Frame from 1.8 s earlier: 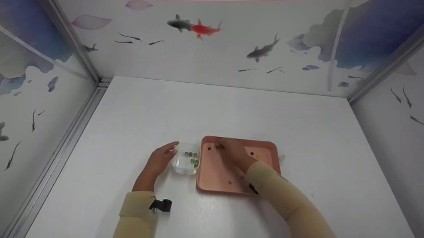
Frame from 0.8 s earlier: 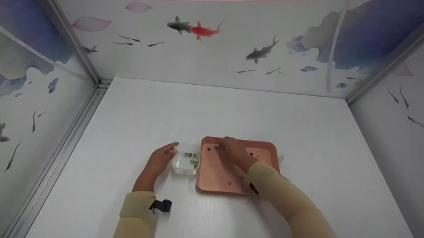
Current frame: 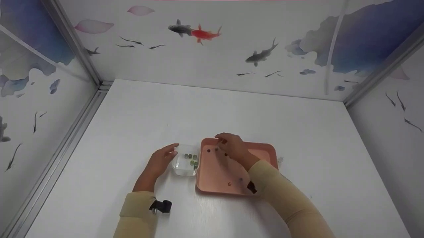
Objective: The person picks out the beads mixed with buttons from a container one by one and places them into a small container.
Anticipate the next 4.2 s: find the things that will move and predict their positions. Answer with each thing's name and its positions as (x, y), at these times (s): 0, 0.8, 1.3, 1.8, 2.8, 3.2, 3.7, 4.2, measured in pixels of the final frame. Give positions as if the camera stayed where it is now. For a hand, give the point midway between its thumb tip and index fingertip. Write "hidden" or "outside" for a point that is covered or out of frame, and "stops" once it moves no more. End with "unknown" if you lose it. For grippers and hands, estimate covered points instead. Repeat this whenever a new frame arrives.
green glass bead: (219, 142) (216, 137) (213, 136) (210, 137) (200, 141) (196, 143) (192, 146) (188, 149)
right hand: (219, 141) (218, 137) (216, 136) (213, 136) (202, 140) (199, 143) (194, 146) (190, 149)

